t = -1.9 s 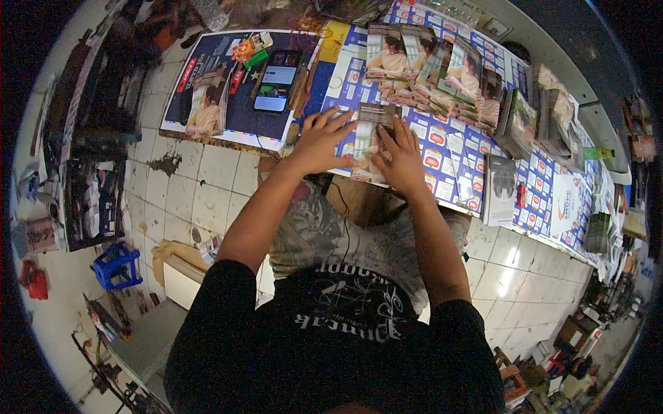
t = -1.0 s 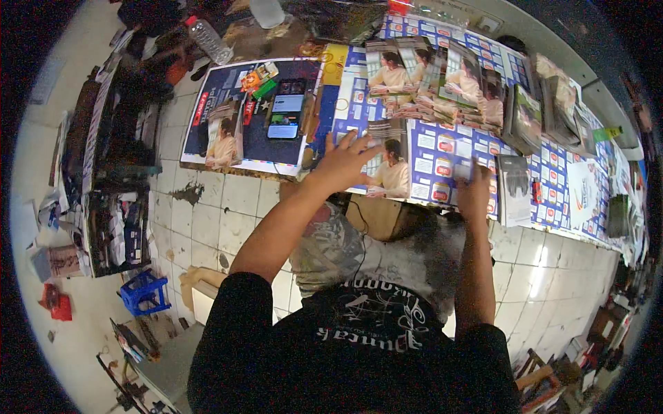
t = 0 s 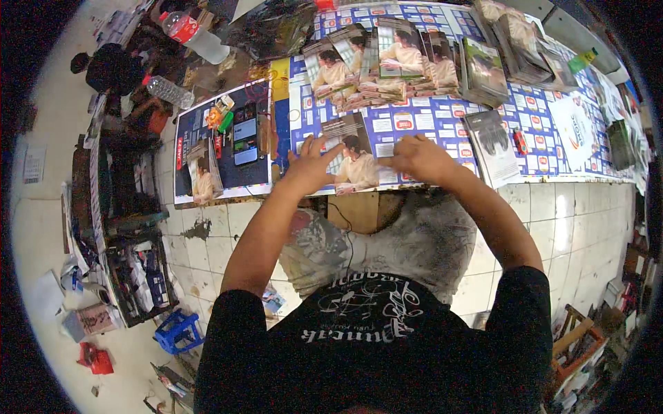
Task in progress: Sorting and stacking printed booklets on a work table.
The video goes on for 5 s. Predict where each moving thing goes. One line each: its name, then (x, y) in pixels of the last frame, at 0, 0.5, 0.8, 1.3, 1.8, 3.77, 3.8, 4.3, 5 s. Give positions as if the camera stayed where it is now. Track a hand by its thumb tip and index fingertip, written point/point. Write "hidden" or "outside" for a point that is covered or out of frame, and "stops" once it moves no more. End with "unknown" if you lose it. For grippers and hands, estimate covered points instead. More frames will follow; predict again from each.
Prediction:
folded brochure with woman on cover: (350, 153) (345, 155) (386, 59) (395, 53) stops
folded brochure with woman on cover: (492, 148) (492, 148) (493, 152) (499, 153) (370, 140) (345, 155) (343, 156) stops
small translucent creasing block: (385, 161) (442, 143) hidden hidden hidden hidden hidden hidden hidden
left hand: (336, 181)/(341, 145) (349, 193)/(360, 174) (360, 89)/(375, 67) (423, 133)/(428, 101) (361, 158)/(373, 150) (321, 158)/(318, 145) (321, 159)/(318, 145) (328, 164)/(320, 143) (331, 169)/(321, 144)
right hand: (402, 162)/(381, 157) (440, 156)/(444, 136) (505, 164)/(520, 156) (512, 175)/(516, 168) (389, 167)/(413, 135) (356, 162)/(353, 142) (352, 164)/(348, 144) (343, 169)/(340, 144) (342, 170)/(340, 143)

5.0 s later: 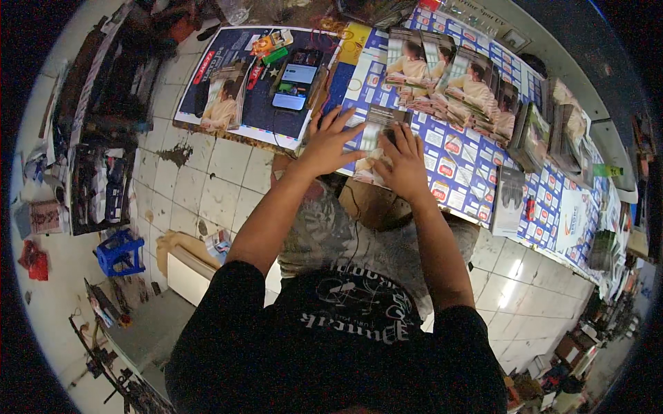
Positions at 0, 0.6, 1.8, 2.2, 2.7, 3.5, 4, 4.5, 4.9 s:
folded brochure with woman on cover: (380, 145) (380, 145) (381, 146) (381, 143) (440, 93) (469, 104) stops
folded brochure with woman on cover: (508, 201) (508, 201) (508, 201) (508, 201) (509, 200) (450, 205) (374, 140) (360, 161) (394, 149)
small translucent creasing block: hidden hidden (426, 121) (444, 166) hidden hidden hidden hidden hidden
left hand: (362, 152)/(363, 124) (359, 153)/(369, 128) (358, 155)/(375, 132) (363, 153)/(378, 124) (402, 119)/(426, 109) (433, 204)/(432, 186) (360, 154)/(372, 150) (351, 151)/(375, 153) (365, 140)/(359, 122)
right hand: (373, 158)/(383, 131) (377, 157)/(384, 132) (429, 135)/(426, 115) (441, 180)/(442, 160) (505, 206)/(517, 198) (470, 199)/(480, 180) (388, 175)/(415, 149) (380, 186)/(383, 168) (421, 165)/(430, 157)

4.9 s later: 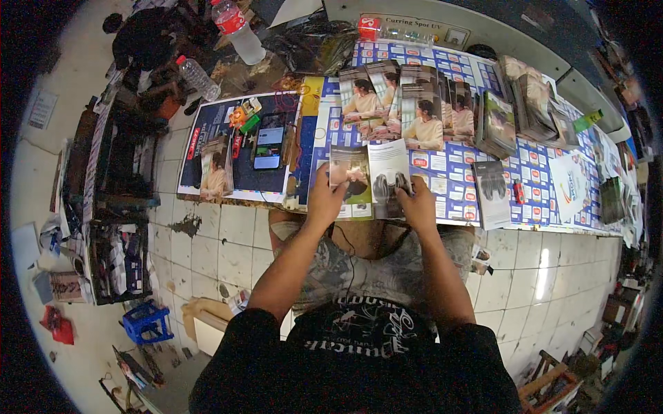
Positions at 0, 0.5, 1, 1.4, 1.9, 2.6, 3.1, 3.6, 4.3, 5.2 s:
folded brochure with woman on cover: (371, 181) (366, 181) (360, 182) (353, 180) stops
small translucent creasing block: hidden hidden hidden hidden hidden hidden hidden (418, 184) (397, 138) (389, 206)
left hand: (343, 180)/(335, 166) (373, 192)/(371, 170) (340, 186)/(339, 170) (342, 186)/(337, 165) (345, 201)/(338, 167) (343, 201)/(337, 165) (344, 201)/(340, 167) (344, 202)/(353, 172) stops
right hand: (398, 188)/(405, 179) (404, 173)/(397, 171) (371, 186)/(372, 169) (359, 190)/(358, 168) (358, 192)/(360, 168) (357, 192)/(359, 170) (359, 190)/(362, 166) (413, 205)/(421, 180) (404, 157)/(401, 135) (406, 211)/(388, 198)

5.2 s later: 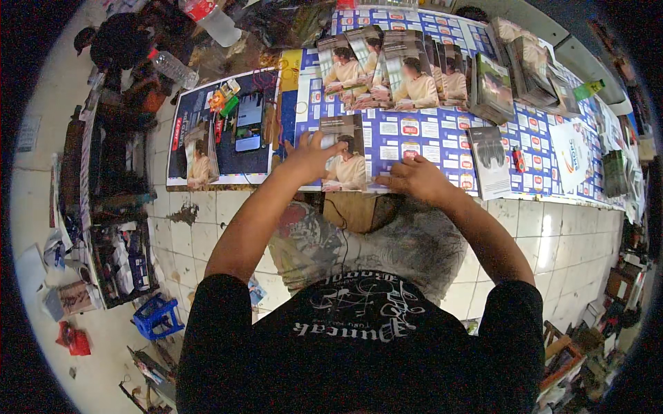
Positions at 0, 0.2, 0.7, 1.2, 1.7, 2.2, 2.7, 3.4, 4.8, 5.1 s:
folded brochure with woman on cover: (343, 152) (347, 151) (401, 73) (409, 79) stops
folded brochure with woman on cover: (490, 162) (490, 162) (494, 165) (485, 165) (415, 186) (343, 153) (341, 152) (360, 150) (344, 154) (344, 152)
small translucent creasing block: (381, 178) (415, 156) hidden hidden hidden hidden hidden hidden hidden hidden
left hand: (329, 177)/(343, 142) (349, 183)/(354, 143) (391, 114)/(400, 93) (406, 140)/(411, 109) (399, 197)/(397, 182) (333, 171)/(346, 162) (319, 169)/(341, 158) (332, 156)/(319, 139) (327, 158)/(322, 140) (332, 168)/(322, 137)
right hand: (400, 182)/(379, 170) (421, 169)/(417, 149) (492, 185)/(499, 175) (496, 189)/(509, 185) (437, 182)/(438, 160) (363, 178)/(387, 142) (359, 186)/(360, 164) (396, 154)/(401, 140) (341, 175)/(343, 146) (341, 174)/(343, 147)

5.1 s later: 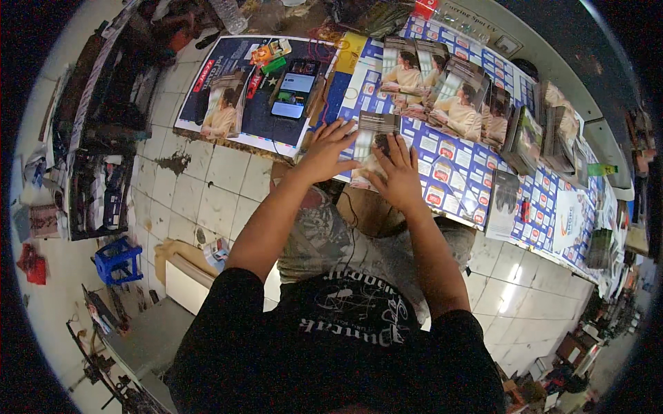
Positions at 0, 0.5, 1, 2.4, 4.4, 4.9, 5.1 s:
folded brochure with woman on cover: (374, 151) (375, 152) (371, 151) (374, 151) (451, 101) stops
folded brochure with woman on cover: (502, 205) (502, 205) (502, 205) (502, 205) (514, 212) (404, 163) (384, 153)
left hand: (357, 162)/(357, 129) (355, 165)/(355, 131) (351, 165)/(358, 135) (356, 167)/(372, 146) (429, 179)/(442, 141) (383, 174)/(394, 171) (364, 164)/(379, 159)
right hand: (366, 171)/(376, 146) (367, 172)/(376, 145) (365, 172)/(374, 144) (416, 189)/(416, 165) (509, 236)/(514, 232) (403, 189)/(440, 164) (389, 189)/(412, 161)

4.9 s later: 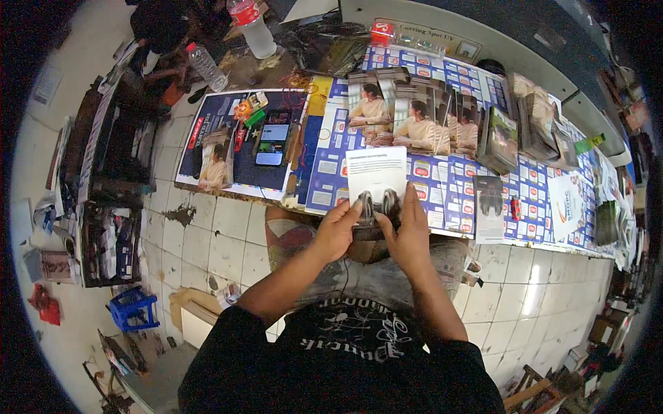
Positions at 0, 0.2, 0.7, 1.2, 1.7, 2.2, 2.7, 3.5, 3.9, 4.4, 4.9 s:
folded brochure with woman on cover: (377, 188) (356, 183) (371, 202) (371, 183) (361, 182) (352, 183) stops
small translucent creasing block: hidden hidden hidden hidden hidden hidden hidden hidden hidden (437, 195) (382, 153)
left hand: (360, 202)/(371, 198) (341, 196)/(356, 190) (342, 191)/(339, 176) (366, 191)/(372, 172) (360, 191)/(365, 171) (338, 184)/(336, 167) (340, 187)/(337, 165) (340, 189)/(336, 165) (340, 189)/(341, 169) (340, 189)/(349, 170) (339, 190)/(351, 172)
right hand: (381, 213)/(412, 183) (366, 215)/(382, 185) (394, 203)/(398, 191) (398, 192)/(404, 179) (374, 182)/(375, 169) (352, 190)/(353, 168) (353, 190)/(355, 168) (354, 190)/(354, 167) (359, 187)/(361, 166) (426, 202)/(444, 183) (401, 170)/(392, 149)

